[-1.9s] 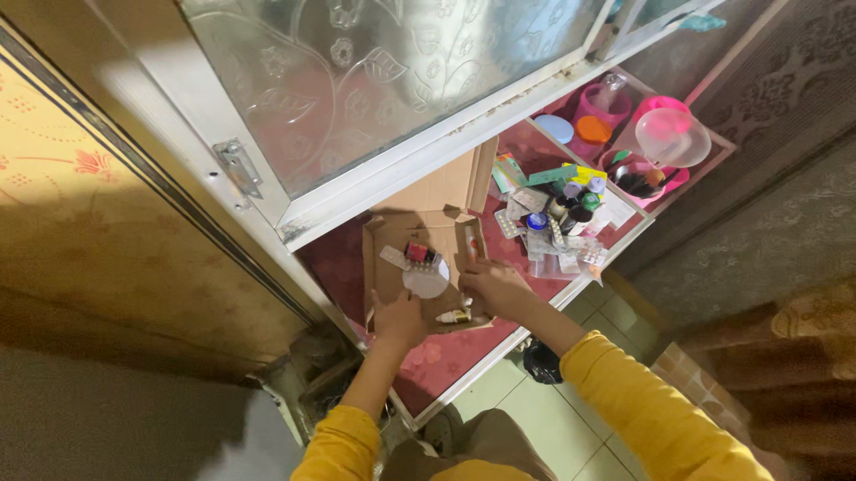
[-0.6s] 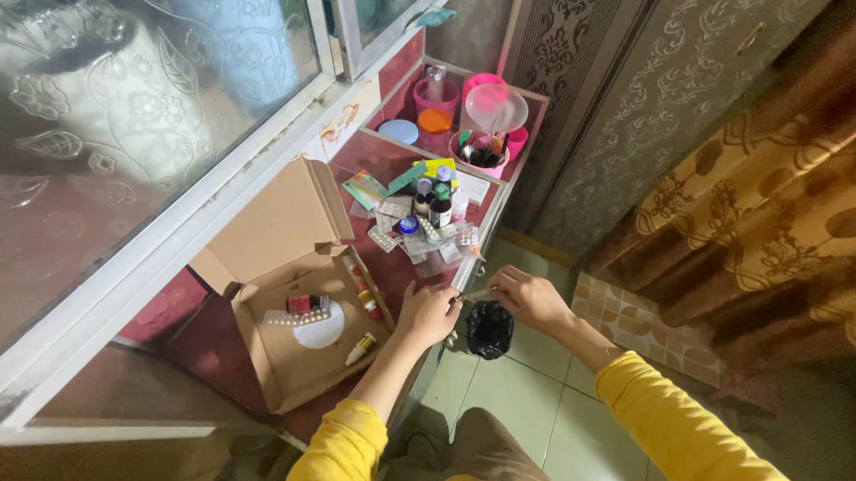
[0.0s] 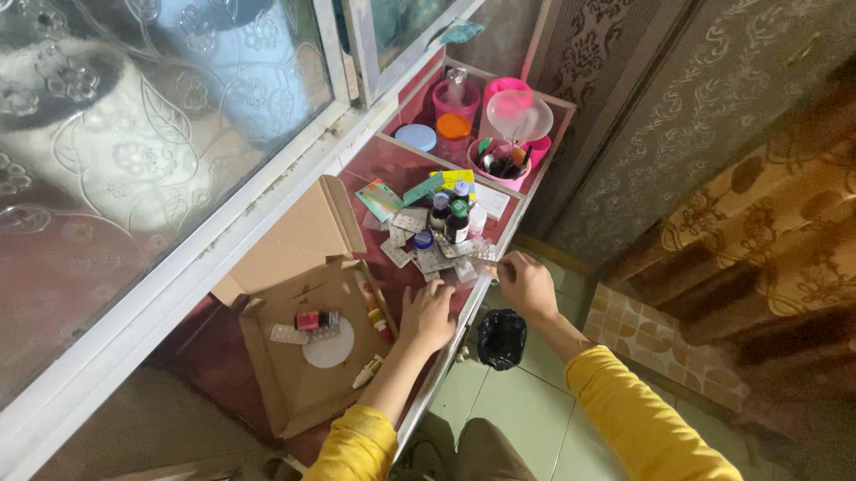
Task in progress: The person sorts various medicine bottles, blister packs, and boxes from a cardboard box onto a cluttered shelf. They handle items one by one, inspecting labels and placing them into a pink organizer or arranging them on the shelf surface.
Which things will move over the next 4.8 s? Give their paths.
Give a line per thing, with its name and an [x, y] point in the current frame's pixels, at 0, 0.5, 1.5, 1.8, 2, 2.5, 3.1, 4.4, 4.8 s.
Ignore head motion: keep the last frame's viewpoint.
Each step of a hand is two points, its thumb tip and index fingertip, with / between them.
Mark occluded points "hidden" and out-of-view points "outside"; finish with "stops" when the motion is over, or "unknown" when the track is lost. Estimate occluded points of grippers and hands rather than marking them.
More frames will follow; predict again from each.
dark foil blister strip: [486, 262] [448, 248] [437, 240] stops
pale silver blister strip: [286, 334] [286, 334] [286, 334] [286, 334] [286, 334] [286, 334] [301, 335] [431, 326] [449, 322]
left hand: [449, 318]/[450, 290] [444, 304]/[437, 277] [438, 298]/[425, 262] [369, 323]/[351, 298] [350, 355]/[318, 337] [338, 386]/[304, 344] [341, 374]/[299, 335] [415, 338]/[413, 329] [432, 329]/[430, 319]
right hand: [500, 266]/[504, 263] [461, 254]/[467, 255] [425, 269]/[420, 258] [380, 299]/[371, 286] [353, 335]/[339, 320] [334, 351]/[307, 337] [341, 353]/[316, 336] [448, 329]/[444, 316] [466, 322]/[467, 313]

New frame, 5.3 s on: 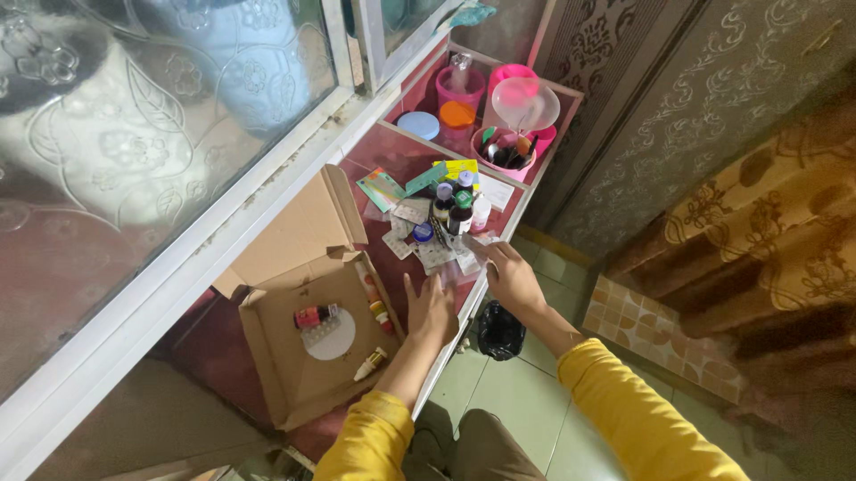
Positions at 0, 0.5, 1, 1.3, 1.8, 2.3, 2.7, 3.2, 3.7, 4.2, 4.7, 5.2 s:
pale silver blister strip: [473, 246] [448, 240] [441, 231] stops
silver blister pack of round pills: [320, 330] [320, 330] [320, 330] [320, 330] [320, 330] [320, 330] [320, 330] [332, 336] [380, 311] [467, 302] [499, 299] [487, 303]
left hand: [446, 302]/[448, 272] [448, 300]/[449, 265] [448, 304]/[449, 272] [426, 302]/[416, 268] [337, 362]/[308, 323] [335, 366]/[302, 336] [336, 363]/[303, 332] [337, 365]/[305, 327] [347, 340]/[298, 318] [448, 323]/[438, 288] [480, 317]/[482, 291] [468, 306]/[467, 297]
right hand: [489, 267]/[479, 249] [464, 275]/[458, 244] [467, 279]/[457, 249] [430, 279]/[418, 262] [346, 328]/[331, 315] [338, 332]/[314, 318] [340, 333]/[323, 319] [347, 323]/[341, 320] [398, 303]/[391, 295] [482, 304]/[475, 291] [509, 312]/[506, 299] [498, 310]/[498, 300]

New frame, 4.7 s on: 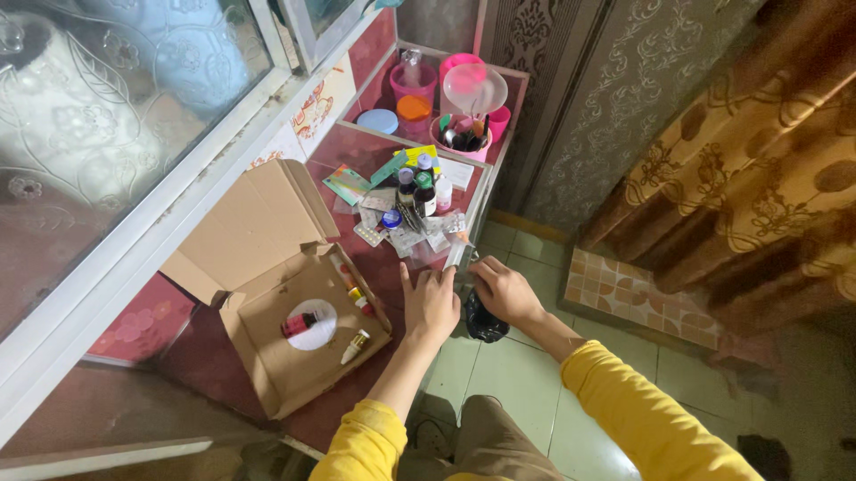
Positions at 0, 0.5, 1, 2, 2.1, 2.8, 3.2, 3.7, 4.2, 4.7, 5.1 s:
silver blister pack of round pills: [464, 271] [454, 277] [444, 287] [376, 190] [377, 190] hidden hidden hidden hidden hidden hidden
small white dropper bottle: [354, 347] [354, 347] [354, 347] [354, 347] [354, 347] [354, 347] [354, 347] [354, 347] [354, 347] [340, 340] [377, 285]
left hand: [451, 293]/[450, 267] [438, 284]/[437, 275] [431, 293]/[429, 287] [372, 247]/[363, 219] [371, 252]/[362, 223] [397, 250]/[388, 216] [383, 295]/[369, 264] [315, 359]/[306, 348] [335, 360]/[317, 356] [320, 361]/[315, 355] [345, 320]/[339, 313]
right hand: [477, 283]/[472, 271] [466, 282]/[464, 273] [458, 286]/[457, 278] [384, 214]/[382, 203] [387, 213]/[384, 205] [394, 229]/[387, 206] [404, 264]/[396, 251] [373, 331]/[358, 316] [360, 342]/[346, 339] [355, 347]/[329, 335] [382, 300]/[367, 272]

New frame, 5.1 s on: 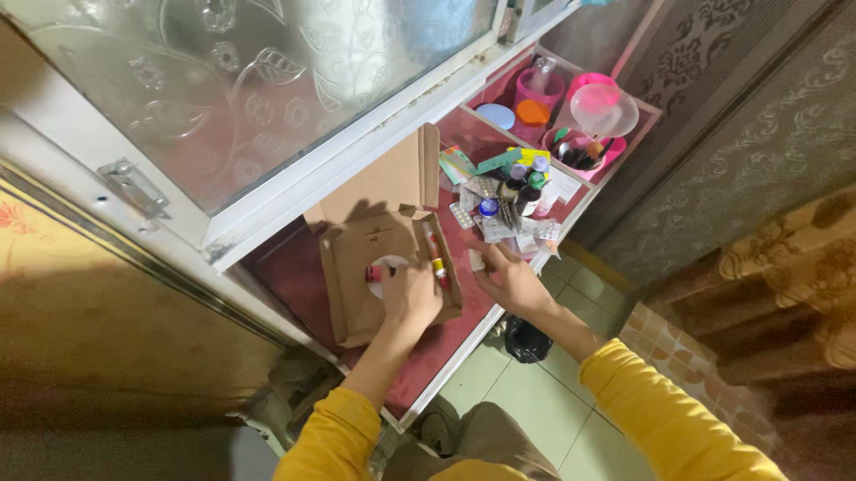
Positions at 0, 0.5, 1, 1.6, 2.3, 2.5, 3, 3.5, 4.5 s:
small white dropper bottle: [476, 259] [534, 266] [563, 258] [554, 207] [540, 202] [541, 203] [543, 199] [539, 205] [539, 205]
left hand: [430, 282]/[425, 274] [520, 286]/[515, 276] [542, 281]/[539, 267] [522, 239]/[529, 220] [522, 227]/[531, 210] [521, 229]/[529, 212] [521, 231]/[529, 216] [527, 255]/[531, 227] [433, 285]/[424, 254]
right hand: [477, 274]/[473, 244] [531, 280]/[543, 252] [559, 274]/[569, 247] [551, 215]/[560, 200] [537, 212]/[543, 192] [538, 211]/[544, 192] [544, 213]/[552, 193] [551, 224]/[556, 206] [471, 269]/[467, 254]

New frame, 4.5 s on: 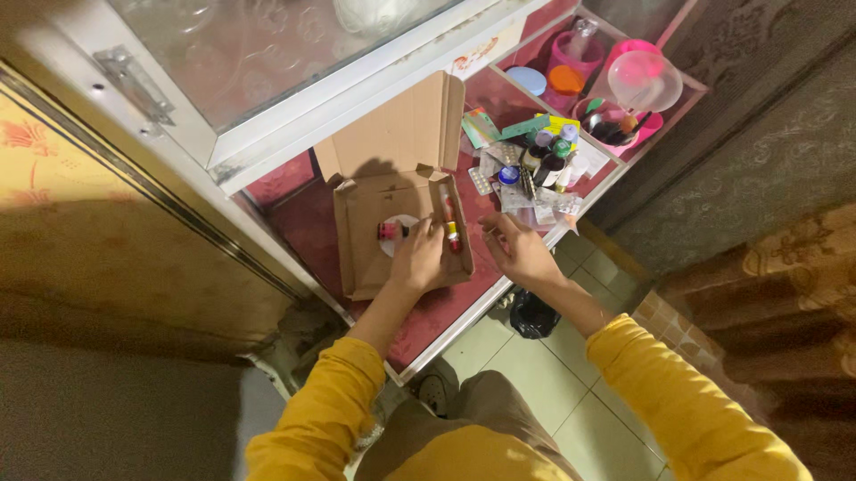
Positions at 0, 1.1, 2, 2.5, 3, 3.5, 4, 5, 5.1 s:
small dark bottle with red label: [392, 231] [385, 223] [432, 232] [534, 231] [570, 242] [570, 234] [560, 235] [485, 194] [489, 192]
left hand: [444, 251]/[439, 219] [399, 272]/[384, 255] [395, 267]/[389, 263] [494, 240]/[496, 211] [556, 259]/[557, 242] [562, 250]/[549, 234] [557, 250]/[542, 238] [463, 223]/[466, 203] [460, 223]/[462, 203]
right hand: [485, 236]/[484, 221] [412, 250]/[395, 235] [435, 241]/[434, 223] [532, 232]/[543, 218] [570, 250]/[584, 231] [573, 264]/[585, 233] [558, 263]/[572, 227] [480, 209]/[490, 181] [481, 205]/[493, 178]

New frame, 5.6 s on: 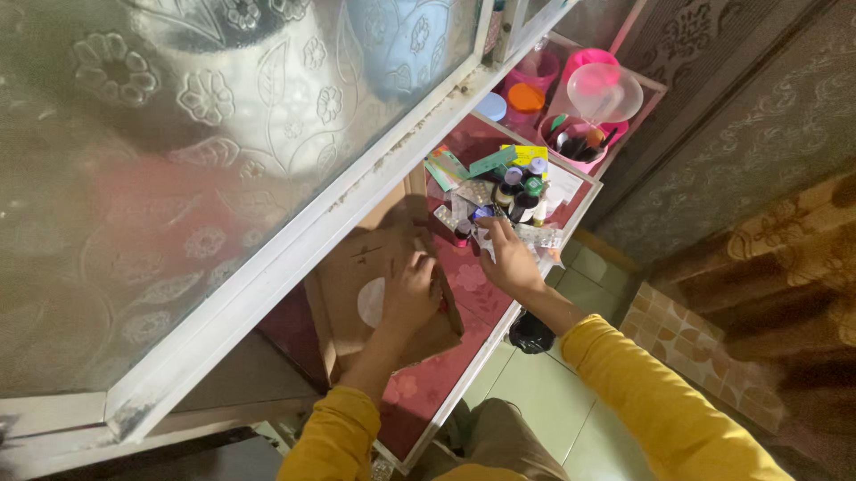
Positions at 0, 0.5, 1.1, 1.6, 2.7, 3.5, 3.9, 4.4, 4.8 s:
small yellow bottle with red cap: [442, 293] [442, 293] [442, 293] [463, 297] [565, 292] [537, 252] stops
left hand: [437, 282]/[435, 262] [422, 310]/[422, 285] [390, 335]/[386, 311] [462, 313]/[459, 286] [518, 310]/[516, 290] [502, 291]/[502, 274] [512, 292]/[514, 273] [508, 288]/[508, 263] [423, 309]/[413, 281]
right hand: [484, 253]/[480, 222] [455, 314]/[436, 275] [443, 314]/[422, 281] [460, 308]/[460, 281] [553, 295]/[561, 286] [535, 258]/[539, 246] [549, 265]/[553, 243] [513, 271]/[511, 256] [444, 294]/[424, 267]

